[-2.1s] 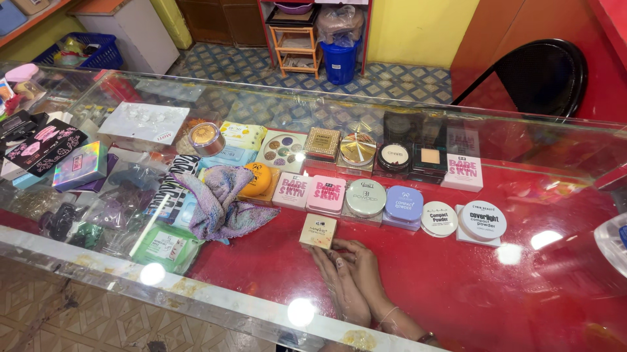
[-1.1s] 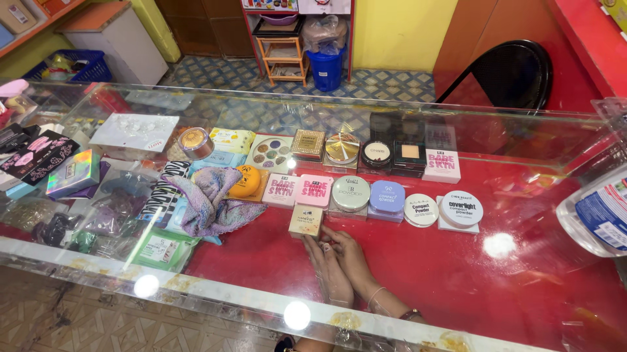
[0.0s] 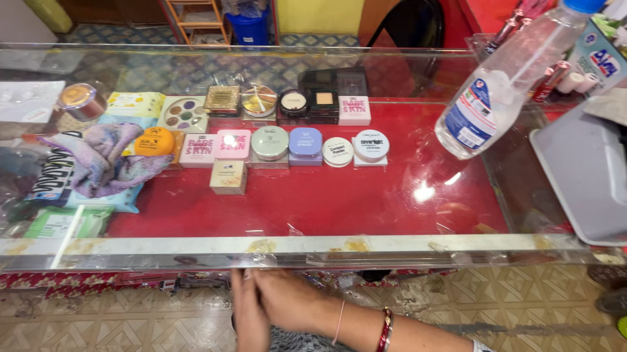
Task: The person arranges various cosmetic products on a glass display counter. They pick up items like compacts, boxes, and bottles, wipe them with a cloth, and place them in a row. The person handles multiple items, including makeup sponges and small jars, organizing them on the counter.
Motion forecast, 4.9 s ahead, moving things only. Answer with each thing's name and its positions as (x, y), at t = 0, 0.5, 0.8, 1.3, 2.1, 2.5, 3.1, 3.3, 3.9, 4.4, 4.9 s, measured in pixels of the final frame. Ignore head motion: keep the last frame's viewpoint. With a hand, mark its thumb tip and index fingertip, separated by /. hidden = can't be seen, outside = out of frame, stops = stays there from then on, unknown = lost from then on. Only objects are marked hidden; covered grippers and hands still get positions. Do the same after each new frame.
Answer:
purple cleaning cloth: (103, 159) (103, 159) (103, 159) (115, 127) hidden hidden hidden hidden hidden hidden hidden
left hand: (246, 278)/(241, 262) (185, 305)/(196, 281) (146, 243)/(136, 217) (86, 171)/(55, 129) (31, 131)/(2, 93) outside outside outside outside outside outside
right hand: (260, 289)/(255, 278) (202, 328)/(160, 308) (153, 260)/(120, 232) (127, 163)/(93, 131) (261, 111)/(251, 81) (14, 121)/outside outside outside outside outside outside

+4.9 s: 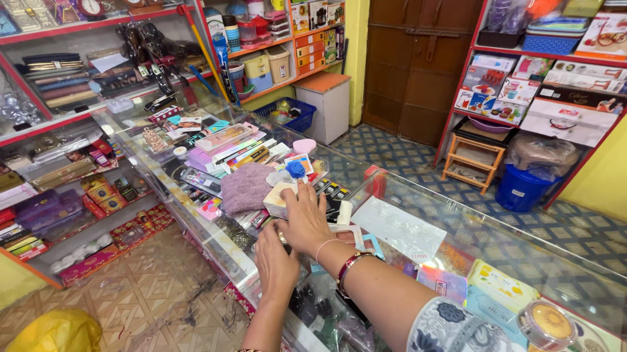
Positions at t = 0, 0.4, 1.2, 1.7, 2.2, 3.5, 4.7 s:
cream cosmetic box with oval window: (281, 199) (294, 216) outside outside hidden outside outside
clear jar with gold lid: (281, 236) (284, 246) outside outside stops
left hand: (297, 245)/(273, 222) (297, 250)/(273, 225) outside/(470, 329) outside outside outside outside
right hand: (282, 221)/(284, 194) (300, 238)/(303, 212) outside outside outside outside outside

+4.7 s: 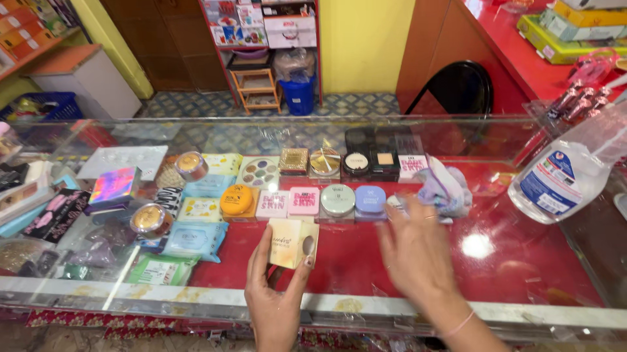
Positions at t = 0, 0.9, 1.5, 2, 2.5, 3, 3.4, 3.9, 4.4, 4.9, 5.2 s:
cream cosmetic box with oval window: (292, 243) (302, 337) outside (348, 288) (332, 228) stops
left hand: (307, 264)/(268, 228) outside/(273, 314) outside/(302, 351) (344, 336)/(341, 320) (339, 263)/(330, 250) (326, 254)/(312, 242) (318, 250)/(303, 239) (318, 251)/(306, 240) (335, 270)/(325, 252) (330, 327)/(323, 303) outside/(324, 348)
right hand: (379, 230)/(385, 208) (328, 337)/(313, 312) outside/(333, 349) (365, 296)/(367, 282) (347, 233)/(351, 232) (334, 243)/(342, 232) (333, 245)/(344, 229) (334, 246)/(345, 230) (334, 267)/(334, 244) (342, 350)/(333, 309) outside/(321, 351)

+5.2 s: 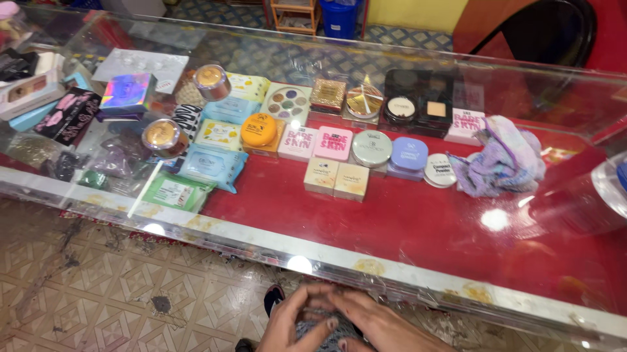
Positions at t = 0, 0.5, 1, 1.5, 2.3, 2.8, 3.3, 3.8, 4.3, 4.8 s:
clear jar with gold lid: (165, 138) (165, 138) (169, 127) (197, 141) (238, 151) (274, 206) (287, 278) (312, 312) (349, 277) (363, 203)
left hand: (328, 322)/(329, 291) (245, 228)/(250, 211) (149, 136)/(130, 93) (185, 147)/(157, 97) (237, 160)/(222, 115) (278, 232)/(259, 181) (294, 328)/(281, 261) outside/(306, 291) (346, 280)/(333, 241) (351, 218)/(339, 195)
right hand: (344, 344)/(326, 295) (273, 244)/(247, 219) (182, 129)/(169, 97) (181, 143)/(185, 101) (235, 151)/(237, 122) (287, 206)/(281, 190) (321, 278)/(303, 269) (339, 320)/(327, 310) (365, 271)/(365, 256) (375, 213)/(377, 196)

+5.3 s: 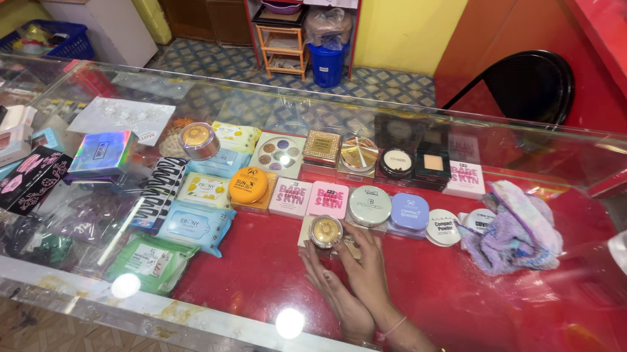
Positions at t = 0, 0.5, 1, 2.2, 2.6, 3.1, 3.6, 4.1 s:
left hand: (324, 273)/(309, 245) (319, 262)/(303, 239) (317, 262)/(304, 237) (326, 266)/(309, 242) (338, 266)/(320, 244) (360, 309)/(347, 286) outside (289, 349)/(296, 302)
right hand: (337, 246)/(342, 224) (329, 240)/(335, 219) (325, 237)/(333, 220) (353, 248)/(353, 234) (353, 255)/(354, 239) (366, 312)/(367, 287) outside outside/(289, 323)

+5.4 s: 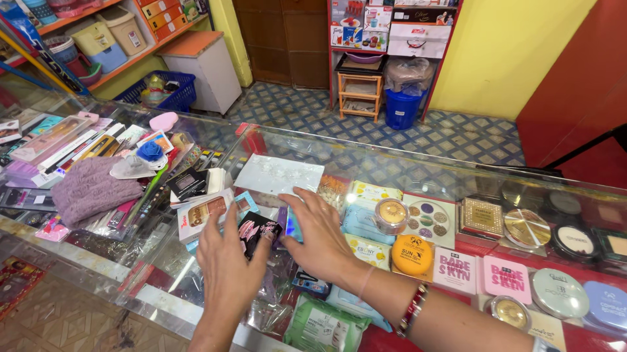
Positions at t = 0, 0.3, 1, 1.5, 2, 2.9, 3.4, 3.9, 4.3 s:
black box with pink print: (258, 235) (245, 246) (276, 258) (253, 266) stops
holographic box: (292, 223) (292, 223) (346, 233) (329, 238) stops
clear jar with gold lid: (391, 216) (391, 216) (391, 216) (385, 211) (426, 243) outside outside outside outside
white blush palette box: (206, 214) (204, 215) (243, 225) (237, 227) stops
long light blue box: (235, 210) (235, 210) (265, 230) stops
left hand: (267, 238)/(228, 204) (228, 229)/(191, 208) (273, 245)/(239, 219) (379, 232)/(369, 197) (426, 254)/(404, 224) outside outside outside outside
right hand: (286, 242)/(284, 196) (249, 233)/(250, 191) (289, 250)/(289, 211) (386, 236)/(385, 191) (433, 268)/(439, 223) outside outside outside outside

